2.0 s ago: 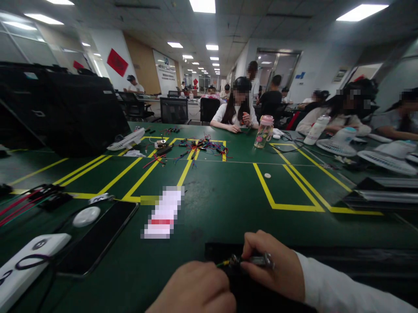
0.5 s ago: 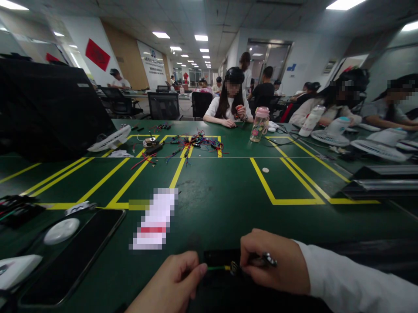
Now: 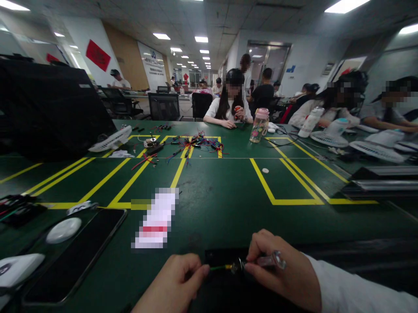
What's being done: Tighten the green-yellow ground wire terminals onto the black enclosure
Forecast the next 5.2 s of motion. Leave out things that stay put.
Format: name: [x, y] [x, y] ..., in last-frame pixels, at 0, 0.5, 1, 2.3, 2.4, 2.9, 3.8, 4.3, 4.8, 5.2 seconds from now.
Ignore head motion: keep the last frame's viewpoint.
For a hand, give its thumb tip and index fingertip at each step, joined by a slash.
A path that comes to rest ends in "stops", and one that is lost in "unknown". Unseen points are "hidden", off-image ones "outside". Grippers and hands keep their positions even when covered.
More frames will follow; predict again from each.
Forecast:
small silver wrench: [266, 261] [260, 263] [267, 251] [266, 259] [265, 261] [258, 261] [262, 263] [259, 257] [266, 262] [260, 259]
right hand: [251, 268]/[251, 265] [246, 272]/[245, 268] [253, 262]/[253, 263] [249, 265]/[251, 264] [248, 268]/[250, 267] [245, 273]/[245, 271] [251, 271]/[248, 269] [247, 270]/[245, 269] [252, 270]/[251, 269] [248, 269]/[246, 269]

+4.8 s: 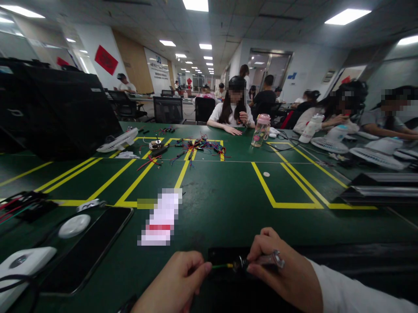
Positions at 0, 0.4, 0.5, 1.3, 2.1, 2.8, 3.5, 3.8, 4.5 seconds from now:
small silver wrench: [266, 260] [260, 257] [259, 256] [261, 259] [262, 246] [260, 258] [264, 256] [261, 261] [265, 254]
right hand: [253, 267]/[252, 266] [250, 266]/[248, 266] [249, 267]/[247, 266] [249, 266]/[248, 265] [250, 255]/[250, 256] [250, 267]/[248, 267] [250, 261]/[250, 261] [249, 266]/[247, 266] [252, 258]/[252, 260]

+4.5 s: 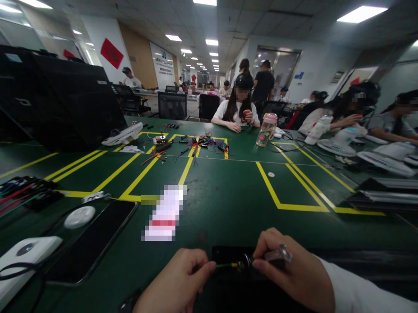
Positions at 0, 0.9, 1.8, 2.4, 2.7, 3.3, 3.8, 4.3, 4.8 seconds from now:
small silver wrench: [272, 255] [265, 251] [267, 261] [269, 247] [269, 262] [267, 259] [272, 262] [268, 261] [271, 255]
right hand: [259, 259]/[258, 261] [255, 262]/[254, 263] [253, 266]/[254, 269] [255, 258]/[256, 259] [254, 267]/[256, 268] [255, 271]/[254, 270] [256, 265]/[257, 266] [255, 269]/[254, 270] [256, 261]/[258, 262]

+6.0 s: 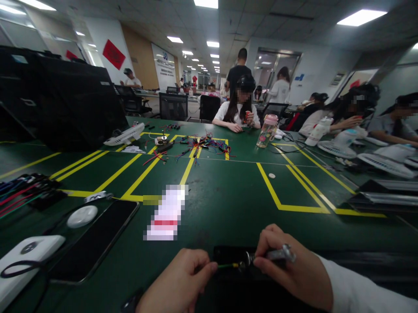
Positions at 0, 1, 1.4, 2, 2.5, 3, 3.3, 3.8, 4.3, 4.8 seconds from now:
small silver wrench: [275, 255] [268, 258] [273, 266] [267, 262] [273, 264] [268, 267] [266, 261] [273, 266] [272, 263] [269, 268]
right hand: [260, 258]/[261, 261] [257, 269]/[256, 267] [256, 271]/[258, 271] [255, 271]/[255, 270] [255, 268]/[257, 269] [252, 270]/[255, 272] [254, 268]/[256, 269] [252, 270]/[257, 270] [252, 266]/[257, 268] [251, 271]/[255, 271]

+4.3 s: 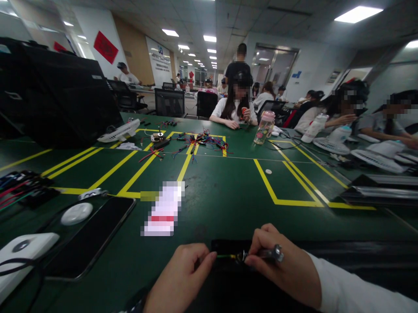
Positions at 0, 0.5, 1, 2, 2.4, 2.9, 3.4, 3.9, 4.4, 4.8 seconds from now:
small silver wrench: [268, 254] [265, 259] [259, 253] [269, 251] [262, 256] [261, 245] [263, 254] [257, 251] [258, 245] [262, 251]

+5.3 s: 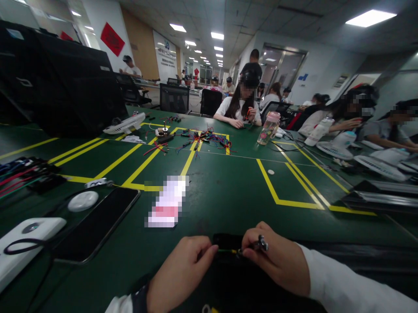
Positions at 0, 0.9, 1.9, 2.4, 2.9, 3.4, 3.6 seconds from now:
small silver wrench: [257, 245] [268, 250] [263, 241] [264, 248] [259, 250] [262, 243] [268, 243]

